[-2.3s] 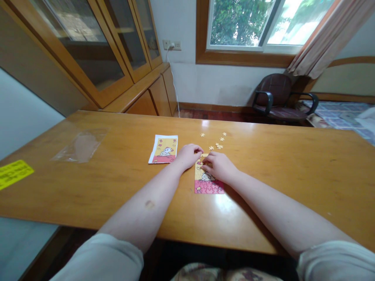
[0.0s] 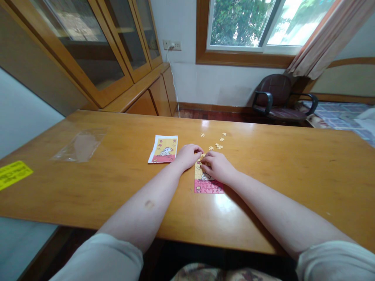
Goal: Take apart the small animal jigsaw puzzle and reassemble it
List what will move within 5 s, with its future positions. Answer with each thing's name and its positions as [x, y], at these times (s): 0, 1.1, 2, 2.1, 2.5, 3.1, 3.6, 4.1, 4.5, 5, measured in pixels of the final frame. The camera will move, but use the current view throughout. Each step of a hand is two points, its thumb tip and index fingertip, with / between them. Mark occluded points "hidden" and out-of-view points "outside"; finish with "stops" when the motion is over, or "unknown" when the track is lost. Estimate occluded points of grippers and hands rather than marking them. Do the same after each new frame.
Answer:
yellow jigsaw piece: [224, 134] [224, 134] [224, 134] [224, 134] [224, 134] [231, 140] [232, 143] [227, 139] [204, 154] [203, 155]
right hand: [202, 165]/[201, 165] [205, 162]/[202, 163] [201, 166]/[199, 166] [207, 156]/[206, 157] [226, 141]/[227, 132] [234, 141]/[230, 142] [232, 143]/[231, 143] [228, 143]/[226, 139] [205, 159]/[205, 157] [205, 157]/[205, 156]

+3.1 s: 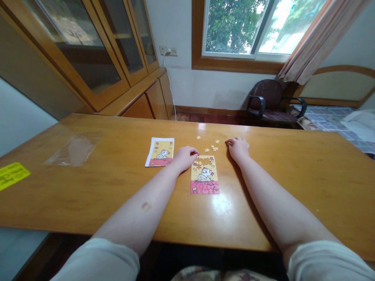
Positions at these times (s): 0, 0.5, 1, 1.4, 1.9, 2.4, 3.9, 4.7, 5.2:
yellow jigsaw piece: [226, 142] [227, 145] [223, 141] [200, 156] [199, 157] [200, 159] stops
yellow jigsaw piece: [207, 150] [207, 150] [207, 150] [207, 150] [207, 150] [207, 150] [207, 150] [208, 153] [201, 167]
right hand: [229, 143]/[225, 144] [227, 145]/[227, 145] [223, 145]/[222, 141] [202, 160]/[201, 159] [201, 159]/[201, 158] [203, 160]/[202, 162] [213, 149]/[208, 147] [210, 152]/[209, 153] [204, 172]/[203, 172]

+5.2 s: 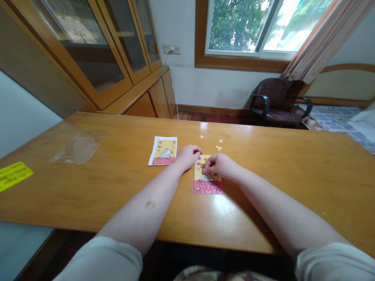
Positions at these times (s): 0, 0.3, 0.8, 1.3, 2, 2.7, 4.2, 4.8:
yellow jigsaw piece: [204, 166] [204, 169] [204, 177] [204, 168] stops
yellow jigsaw piece: [220, 149] [220, 149] [220, 149] [220, 149] [220, 149] [218, 148] [210, 159] [208, 158]
yellow jigsaw piece: [217, 147] [217, 147] [217, 147] [217, 147] [217, 147] [221, 145] [228, 141] [228, 141]
right hand: [207, 172]/[206, 172] [206, 174]/[206, 174] [200, 196]/[205, 177] [199, 185]/[204, 169] [196, 180]/[204, 168] [220, 146]/[222, 146] [212, 162]/[210, 162] [212, 159]/[209, 158]

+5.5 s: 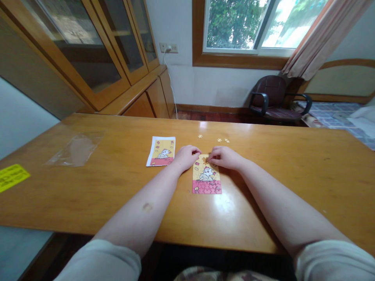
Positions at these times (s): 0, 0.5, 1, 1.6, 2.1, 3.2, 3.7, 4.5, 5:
yellow jigsaw piece: [200, 136] [200, 136] [201, 137] [220, 148] [219, 149] [213, 154] [205, 158] [204, 161] [206, 161]
yellow jigsaw piece: [219, 140] [219, 140] [219, 140] [219, 140] [227, 141] hidden [219, 148] stops
right hand: [211, 161]/[207, 163] [215, 146]/[211, 144] [208, 140]/[203, 134] [221, 154]/[220, 147] [226, 148]/[225, 144] [214, 155]/[214, 155] [206, 159]/[207, 159] [203, 165]/[203, 164] [205, 163]/[203, 160]

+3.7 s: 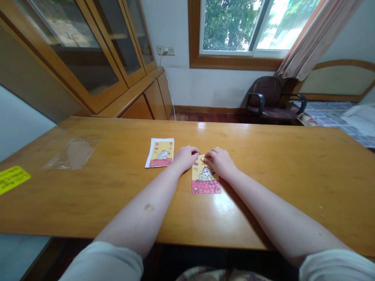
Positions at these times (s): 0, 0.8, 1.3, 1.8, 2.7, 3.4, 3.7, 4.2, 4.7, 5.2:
yellow jigsaw piece: [217, 148] [217, 148] [217, 148] [217, 148] [217, 149] [218, 148] [218, 148] [218, 151] [219, 152] [210, 158]
right hand: [205, 160]/[206, 159] [203, 165]/[202, 164] [204, 163]/[203, 161] [204, 164]/[202, 161] [219, 151]/[217, 150] [209, 160]/[208, 160] [222, 150]/[220, 148] [219, 151]/[219, 152] [221, 152]/[221, 153] [210, 159]/[210, 159]

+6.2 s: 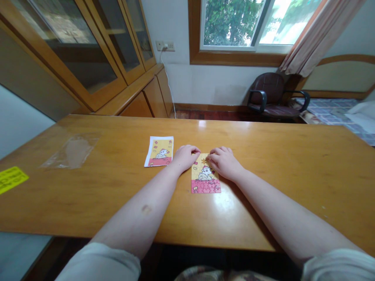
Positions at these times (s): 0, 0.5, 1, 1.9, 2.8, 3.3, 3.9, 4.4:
yellow jigsaw piece: hidden hidden hidden hidden hidden [227, 149] [223, 154] [223, 158]
right hand: [208, 161]/[208, 161] [210, 160]/[209, 160] [210, 160]/[209, 161] [212, 159]/[211, 160] [215, 161]/[211, 161] [232, 150]/[228, 149] [227, 154]/[223, 155] [224, 157]/[225, 157]

